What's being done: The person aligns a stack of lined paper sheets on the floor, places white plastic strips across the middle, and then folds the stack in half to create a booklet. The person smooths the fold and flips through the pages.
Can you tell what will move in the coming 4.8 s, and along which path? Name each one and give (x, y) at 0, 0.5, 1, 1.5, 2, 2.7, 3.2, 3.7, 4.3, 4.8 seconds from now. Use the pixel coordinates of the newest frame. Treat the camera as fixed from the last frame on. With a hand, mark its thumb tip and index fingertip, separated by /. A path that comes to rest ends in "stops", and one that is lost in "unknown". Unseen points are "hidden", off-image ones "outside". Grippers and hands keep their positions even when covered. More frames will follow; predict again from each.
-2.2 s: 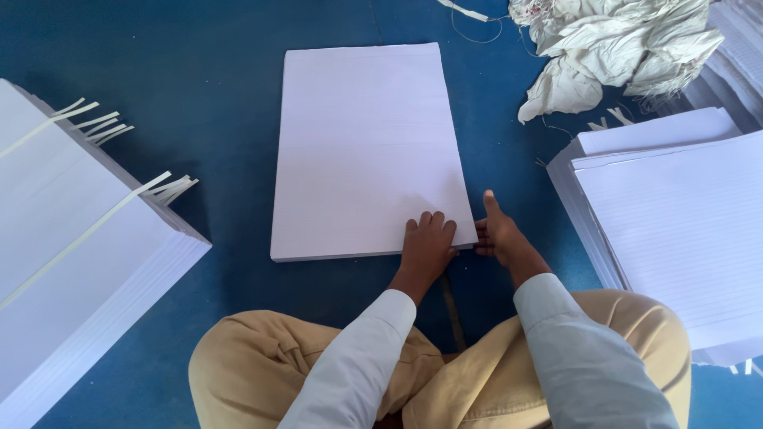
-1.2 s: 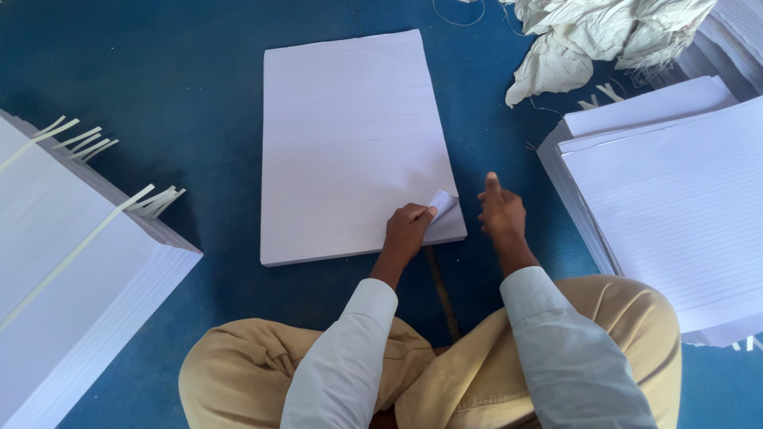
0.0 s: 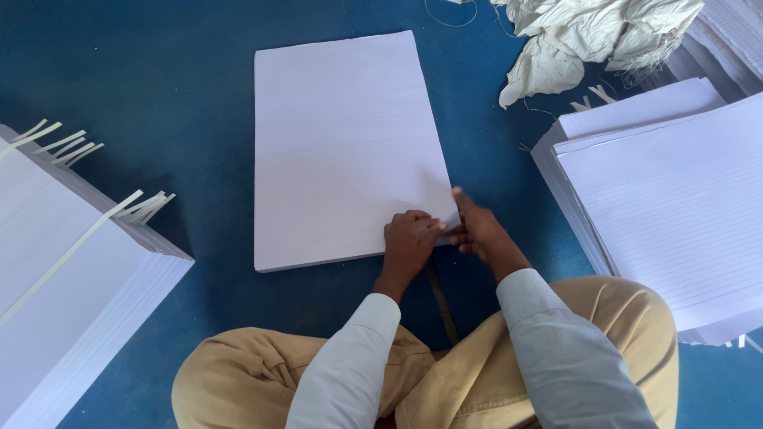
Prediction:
stack of white lined paper sheets: (351, 147) (348, 143) (345, 144) (338, 137) (343, 143) (345, 138) (346, 141) (346, 143) (341, 141) (338, 137)
left hand: (441, 224)/(436, 224) (425, 186)/(422, 182) (373, 136)/(397, 141) (357, 126)/(387, 128) (366, 123)/(395, 128) (369, 124)/(397, 128) (360, 124)/(393, 127) (375, 121)/(398, 127) (389, 119)/(399, 124) (364, 120)/(387, 121)
right hand: (460, 194)/(453, 222) (452, 221)/(456, 240) (418, 235)/(425, 236) (411, 224)/(423, 233) (450, 219)/(452, 233) (410, 216)/(422, 225) (422, 240)/(438, 247) (453, 207)/(452, 216) (443, 194)/(452, 220) (410, 220)/(428, 232)

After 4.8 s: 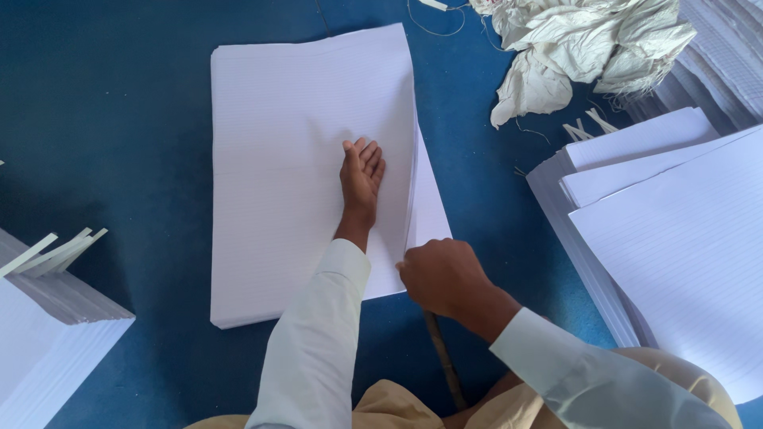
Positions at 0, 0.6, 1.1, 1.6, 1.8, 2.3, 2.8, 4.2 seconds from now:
left hand: (344, 145)/(363, 142) (380, 161)/(377, 146) (375, 154)/(361, 139) (329, 137)/(346, 139) (324, 140)/(347, 141) (324, 136)/(347, 140) (338, 132)/(356, 136) (382, 148)/(371, 134)
right hand: (406, 268)/(423, 279) (406, 224)/(421, 252) (409, 291)/(427, 292) (431, 300)/(439, 296) (435, 298)/(440, 294) (432, 300)/(432, 301) (434, 301)/(428, 298) (427, 300)/(432, 298)

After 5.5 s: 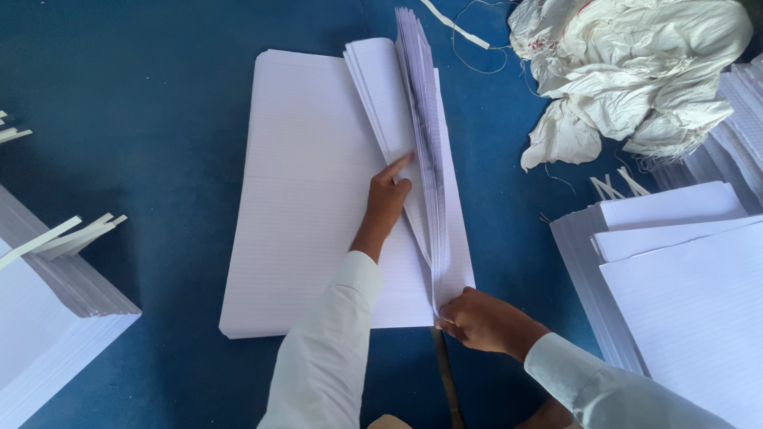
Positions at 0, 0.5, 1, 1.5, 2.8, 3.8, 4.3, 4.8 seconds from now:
left hand: (409, 185)/(409, 152) (426, 177)/(414, 160) (426, 178)/(414, 160) (411, 183)/(399, 141) (413, 183)/(405, 142) (428, 185)/(423, 164) (428, 182)/(425, 165) (433, 187)/(422, 165)

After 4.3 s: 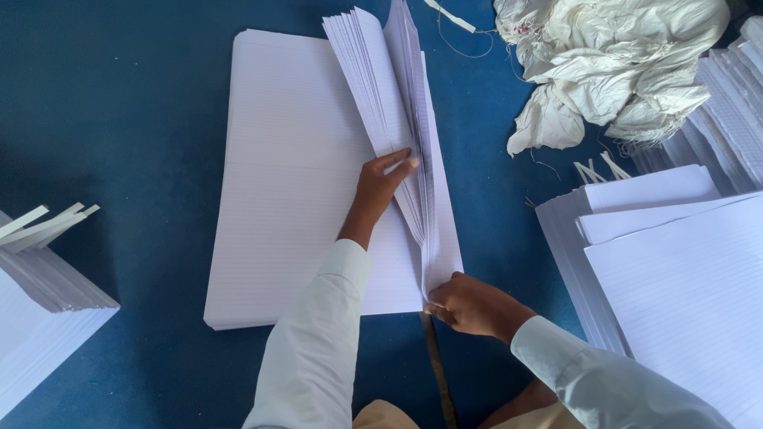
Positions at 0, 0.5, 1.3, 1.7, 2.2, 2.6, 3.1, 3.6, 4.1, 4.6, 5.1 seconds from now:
left hand: (415, 168)/(411, 151) (420, 172)/(409, 151) (421, 173)/(413, 153) (421, 173)/(413, 154) (417, 172)/(414, 166) (418, 171)/(415, 177) (408, 170)/(412, 149) (418, 171)/(415, 157) (416, 173)/(406, 147) (421, 169)/(417, 163) (416, 169)/(409, 182)

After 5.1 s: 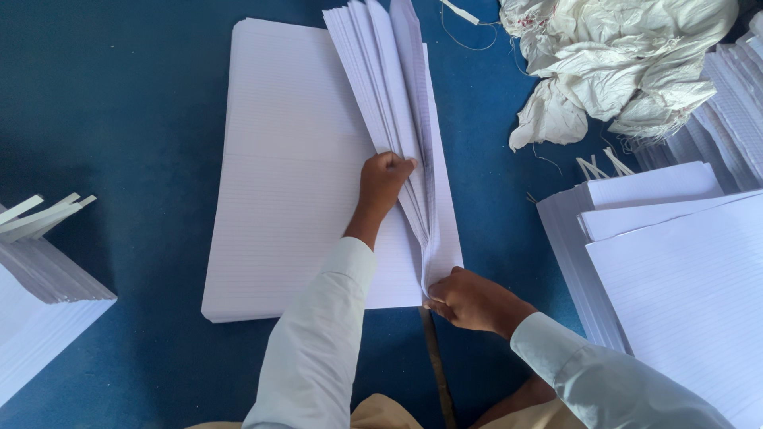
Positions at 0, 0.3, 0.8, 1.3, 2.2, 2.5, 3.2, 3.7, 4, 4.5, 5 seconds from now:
left hand: (416, 162)/(409, 175) (408, 166)/(395, 135) (427, 162)/(414, 145) (423, 164)/(414, 145) (415, 169)/(408, 126) (412, 162)/(416, 144) (429, 166)/(416, 143) (414, 168)/(415, 131) (426, 162)/(418, 147) stops

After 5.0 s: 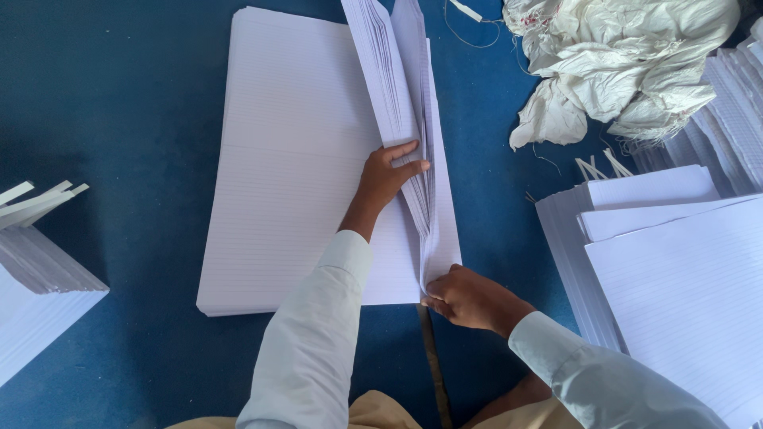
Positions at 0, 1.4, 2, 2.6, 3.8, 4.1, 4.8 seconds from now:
left hand: (428, 165)/(417, 143) (429, 166)/(419, 146) (425, 166)/(417, 146) (425, 159)/(420, 147) (428, 164)/(419, 146) (429, 165)/(419, 146) (422, 170)/(413, 170)

